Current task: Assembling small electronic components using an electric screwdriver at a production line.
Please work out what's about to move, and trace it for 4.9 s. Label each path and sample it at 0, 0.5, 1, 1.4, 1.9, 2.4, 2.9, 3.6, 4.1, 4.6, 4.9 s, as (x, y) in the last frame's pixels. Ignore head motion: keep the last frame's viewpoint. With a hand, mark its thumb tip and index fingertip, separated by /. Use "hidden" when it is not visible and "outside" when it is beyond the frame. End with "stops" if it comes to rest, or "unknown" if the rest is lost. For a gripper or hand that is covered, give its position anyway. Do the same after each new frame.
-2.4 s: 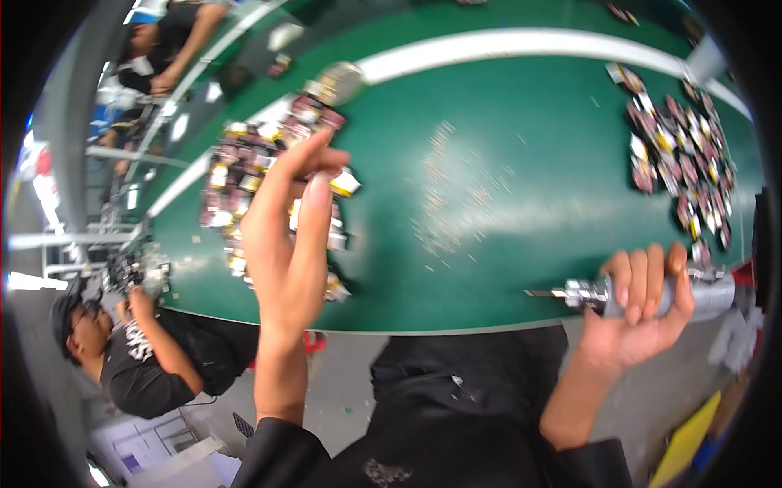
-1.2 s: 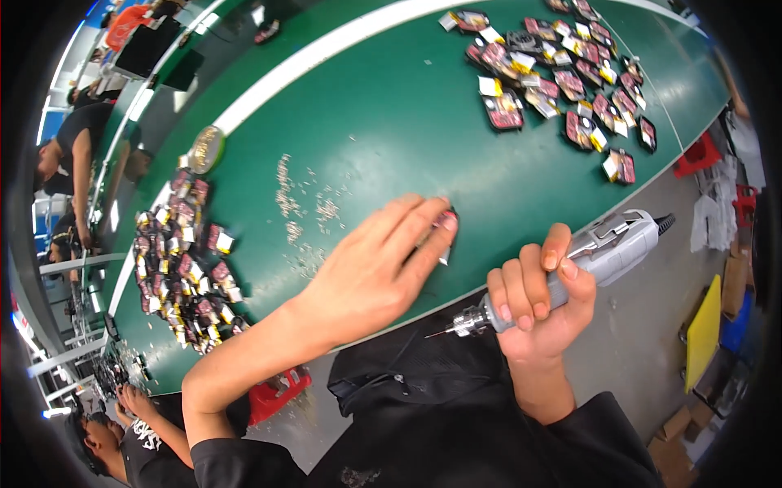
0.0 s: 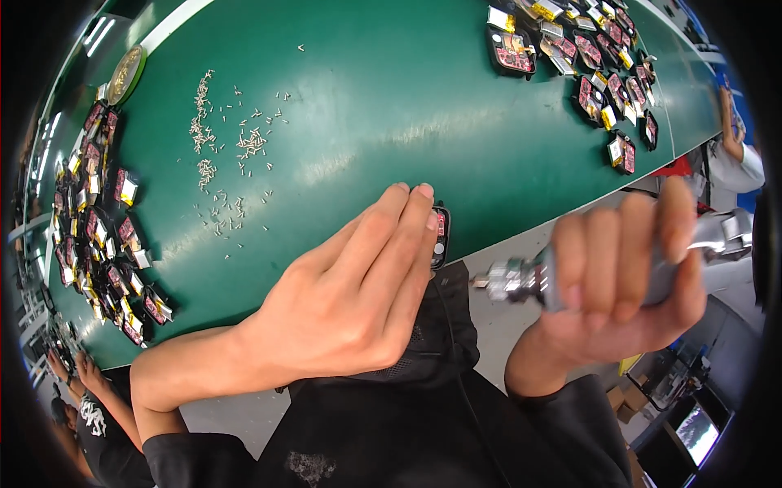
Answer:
silver electric screwdriver: (617, 265) (586, 206) (571, 223) (654, 235) (540, 216) (542, 226) (563, 306) (539, 310) (551, 253) (550, 206) (546, 189)
black casing with red circuit board: (437, 235) (424, 226) (412, 236) (178, 276) hidden hidden hidden hidden hidden hidden hidden
tiny silver screw: hidden hidden hidden hidden hidden hidden (332, 325) (313, 339) (329, 298) (371, 269) (362, 277)
left hand: (389, 260)/(413, 218) (390, 264)/(416, 219) (379, 253)/(412, 211) (225, 267)/(216, 224) (188, 174)/(181, 150) (202, 216)/(191, 218) (301, 316)/(312, 303) (321, 313)/(332, 320) (288, 280)/(312, 238) (114, 59)/(95, 62) (125, 48)/(113, 55)
right hand: (702, 260)/(679, 249) (694, 176)/(659, 166) (664, 174)/(609, 195) (722, 252)/(718, 219) (574, 187)/(550, 182) (576, 197)/(559, 194) (697, 294)/(688, 264) (686, 287)/(672, 272) (657, 210)/(649, 197) (574, 166)/(555, 170) (556, 159)/(536, 160)

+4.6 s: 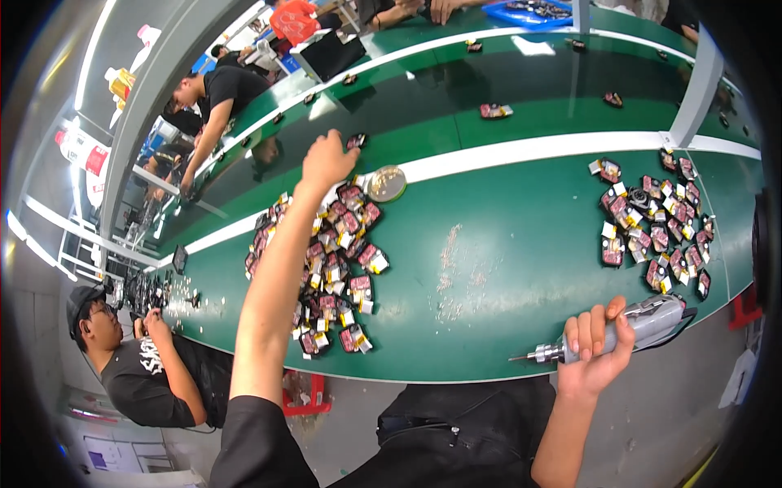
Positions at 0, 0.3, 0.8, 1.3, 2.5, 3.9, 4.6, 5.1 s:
silver electric screwdriver: (611, 335) (609, 325) (614, 333) (597, 366) (601, 366) (652, 318) (636, 306) (634, 316)
black casing with red circuit board: (357, 142) (371, 143) (398, 146) (541, 334) (552, 351) (563, 347) hidden hidden
tiny silver screw: (512, 359) (508, 359) (513, 366) (505, 404) hidden hidden hidden hidden
left hand: (353, 151)/(334, 140) (356, 144)/(344, 142) (398, 157)/(400, 134) (511, 342)/(549, 320) (518, 362)/(543, 340) (532, 368)/(549, 342) (324, 274)/(324, 254) (463, 244)/(470, 234)
right hand: (626, 312)/(615, 315) (617, 309)/(606, 310) (620, 313)/(610, 317) (598, 362)/(587, 365) (601, 371)/(592, 365) (636, 318)/(632, 315) (637, 284)/(631, 284) (638, 297)/(630, 297)

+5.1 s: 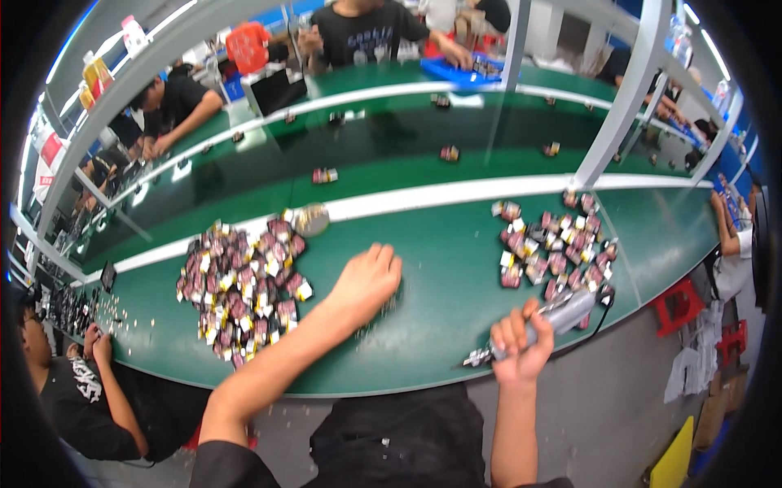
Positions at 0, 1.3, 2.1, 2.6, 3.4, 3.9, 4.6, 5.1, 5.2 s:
silver electric screwdriver: (538, 328) (504, 357) (507, 342) (517, 342) (514, 372) (498, 379) (511, 372) (524, 340) (523, 339)
black casing with red circuit board: (324, 176) (324, 176) (324, 176) (290, 190) (463, 344) (464, 344) (460, 344) stops
tiny silver screw: hidden (413, 379) (420, 367) (431, 370) (430, 403) (419, 406) (447, 376) (465, 355) (464, 354)
left hand: (381, 280)/(386, 271) (406, 373)/(414, 383) (376, 335)/(387, 337) (293, 191)/(274, 184) (431, 368)/(459, 344) (436, 359)/(454, 344) (436, 378)/(454, 355) stops
right hand: (539, 313)/(532, 314) (547, 334)/(542, 325) (541, 322)/(533, 316) (525, 326)/(520, 329) (520, 367)/(513, 365) (497, 376)/(487, 378) (514, 373)/(507, 374) (562, 316)/(546, 313) (561, 315)/(544, 311)

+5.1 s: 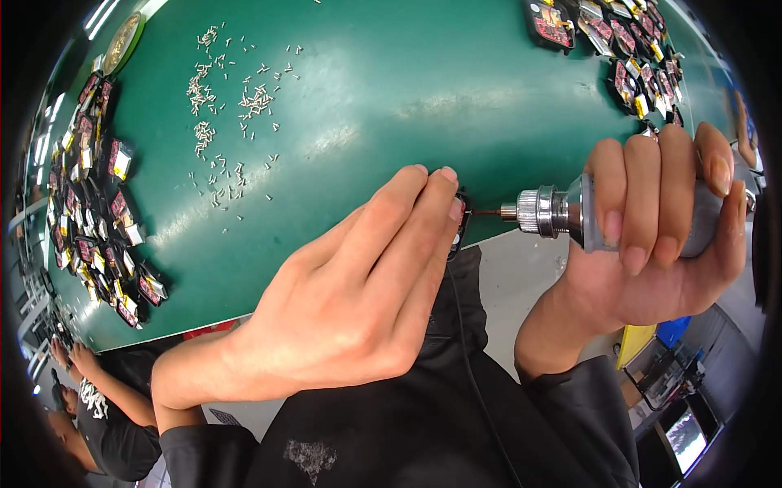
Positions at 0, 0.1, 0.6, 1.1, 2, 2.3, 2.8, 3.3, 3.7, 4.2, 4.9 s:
silver electric screwdriver: (635, 211) (629, 204) (629, 218) (668, 298) (584, 185) (588, 182) (592, 189) (587, 195) (591, 194) (584, 194) (581, 212)
black casing with red circuit board: (459, 221) (452, 215) (454, 233) (332, 398) hidden hidden hidden hidden hidden hidden hidden
tiny silver screw: hidden hidden hidden hidden hidden hidden hidden hidden hidden (185, 133) (242, 212)
left hand: (400, 238)/(434, 202) (403, 241)/(434, 204) (404, 245)/(447, 198) (392, 302)/(418, 259) (186, 94)/(184, 65) (194, 57)/(203, 37) (184, 47)/(176, 43) (185, 131)/(176, 127) (182, 150)/(181, 140) (177, 147)/(171, 148) (225, 211)/(219, 210)
right hand: (738, 209)/(718, 180) (733, 201)/(712, 169) (741, 165)/(699, 193) (723, 342)/(722, 298) (622, 151)/(609, 141) (620, 155)/(607, 145) (620, 159)/(605, 153) (621, 159)/(613, 154) (625, 153)/(617, 149) (629, 155)/(617, 152) (641, 165)/(630, 154)

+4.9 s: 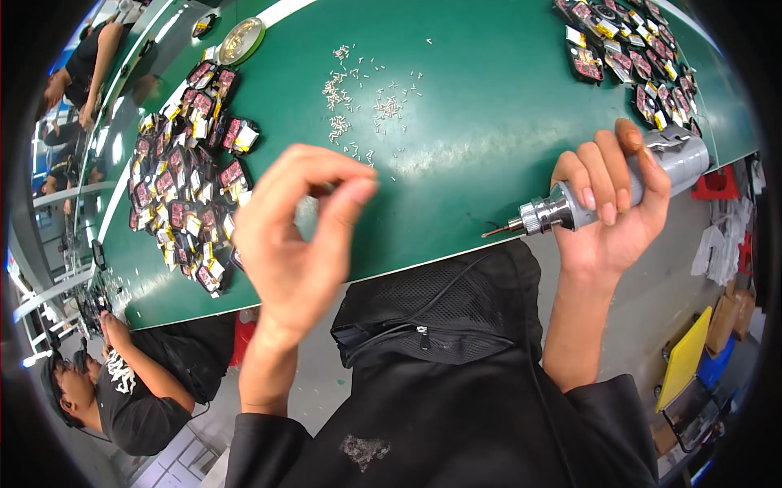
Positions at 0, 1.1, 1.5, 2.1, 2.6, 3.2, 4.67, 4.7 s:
silver electric screwdriver: (615, 189) (610, 220) (624, 192) (618, 174) (626, 194) (614, 238) (602, 240) (601, 241)
black casing with red circuit board: (203, 24) (203, 24) (203, 24) (176, 59) (488, 116) (543, 182) (551, 199) (551, 200)
tiny silver screw: (376, 178) (471, 238) (482, 214) (477, 219) (487, 246) (496, 303) hidden hidden
left hand: (361, 177)/(359, 173) (455, 234)/(458, 234) (216, 112)/(221, 93) (179, 64)/(170, 61) (437, 167)/(480, 126) (493, 208)/(511, 179) (488, 228)/(504, 196) (487, 229)/(504, 197)
right hand: (649, 150)/(639, 142) (691, 187)/(677, 165) (651, 160)/(642, 154) (626, 150)/(616, 151) (635, 169)/(622, 171) (627, 216)/(621, 216) (573, 233)/(560, 223) (573, 234)/(560, 223)

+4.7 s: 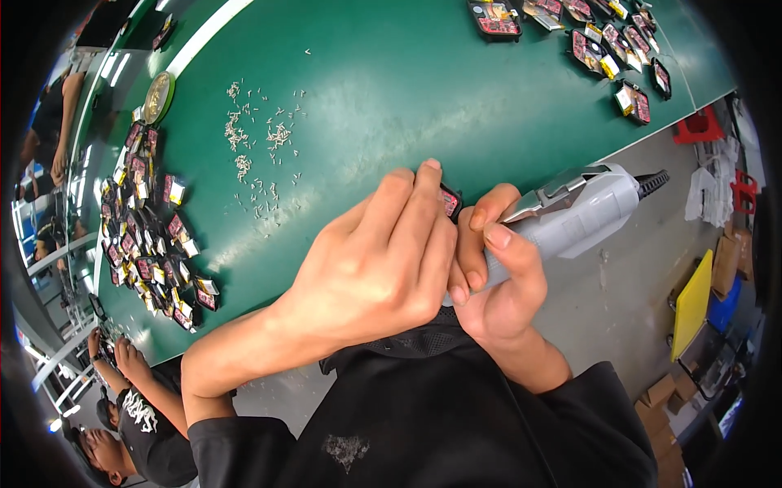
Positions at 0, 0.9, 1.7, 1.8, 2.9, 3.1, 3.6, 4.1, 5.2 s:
silver electric screwdriver: (538, 233) (604, 254) (571, 171) (571, 170) (644, 219) (629, 144) (559, 153) (553, 152) (510, 225)
black casing with red circuit board: (448, 204) (456, 203) (458, 199) (457, 201) (447, 220) (188, 222) hidden hidden hidden
left hand: (408, 236)/(415, 201) (412, 215)/(423, 199) (406, 216)/(411, 205) (402, 222)/(409, 202) (398, 283)/(395, 248) (197, 248)/(163, 224) (216, 216)/(207, 199) (232, 224)/(224, 210) (317, 289)/(339, 285)
right hand: (500, 229)/(483, 220) (678, 246)/(644, 234) (670, 126)/(634, 108) (670, 130)/(636, 120) (692, 270)/(688, 217) (664, 124)/(655, 113) (583, 123)/(568, 119) (581, 117)/(571, 120) (655, 151)/(629, 115)

